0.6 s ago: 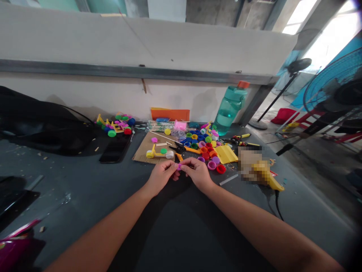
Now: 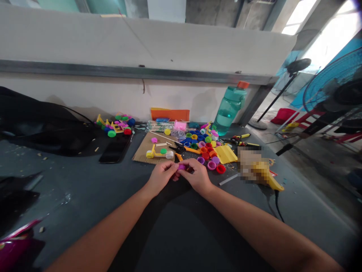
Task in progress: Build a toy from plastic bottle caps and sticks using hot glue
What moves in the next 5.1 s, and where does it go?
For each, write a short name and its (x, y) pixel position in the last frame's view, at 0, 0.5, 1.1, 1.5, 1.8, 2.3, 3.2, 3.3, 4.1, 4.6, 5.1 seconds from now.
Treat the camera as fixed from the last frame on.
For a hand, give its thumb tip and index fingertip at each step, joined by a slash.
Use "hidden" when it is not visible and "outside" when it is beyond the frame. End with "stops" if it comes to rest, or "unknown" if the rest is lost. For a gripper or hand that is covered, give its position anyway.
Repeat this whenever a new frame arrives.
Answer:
small purple plastic cap: (181, 167) (180, 166) (178, 161) (174, 150) (173, 151) (170, 151) (170, 151) (170, 151) (171, 153) (169, 158) (168, 158)
left hand: (179, 165)/(180, 171) (179, 165)/(179, 169) (141, 154)/(137, 141) (148, 157)/(149, 147) (150, 157)/(152, 147) (150, 157)/(152, 148) (151, 157)/(152, 147) (151, 157)/(152, 148) (165, 161)/(163, 155) (167, 160)/(169, 162) (168, 159)/(168, 163)
right hand: (179, 170)/(178, 165) (180, 169)/(179, 163) (179, 163)/(179, 160) (176, 150)/(176, 149) (175, 152)/(174, 150) (172, 152)/(170, 151) (172, 152)/(170, 151) (172, 152)/(170, 151) (172, 155)/(173, 151) (169, 159)/(170, 160) (170, 157)/(171, 163)

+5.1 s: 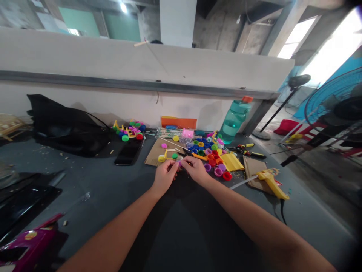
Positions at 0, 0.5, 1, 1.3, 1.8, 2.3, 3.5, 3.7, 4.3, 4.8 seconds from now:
right hand: (181, 162)/(182, 167) (186, 165)/(185, 169) (186, 164)/(185, 169) (185, 166)/(184, 168) (185, 166)/(184, 169) (184, 167)/(184, 168) (185, 165)/(185, 169) (184, 166)/(184, 169) (184, 166)/(184, 170) (184, 169)/(183, 168)

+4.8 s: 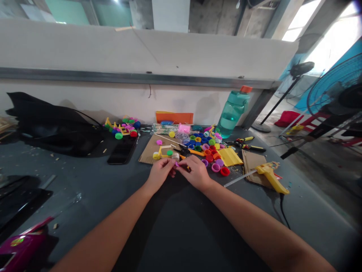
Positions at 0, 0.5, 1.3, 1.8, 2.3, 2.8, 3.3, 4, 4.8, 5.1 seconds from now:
right hand: (178, 167)/(177, 166) (177, 173)/(174, 163) (181, 164)/(181, 166) (179, 165)/(181, 168) (180, 163)/(181, 169) (180, 166)/(179, 166) (180, 170)/(177, 163) (179, 166)/(176, 160) (180, 168)/(172, 160) (178, 170)/(173, 163)

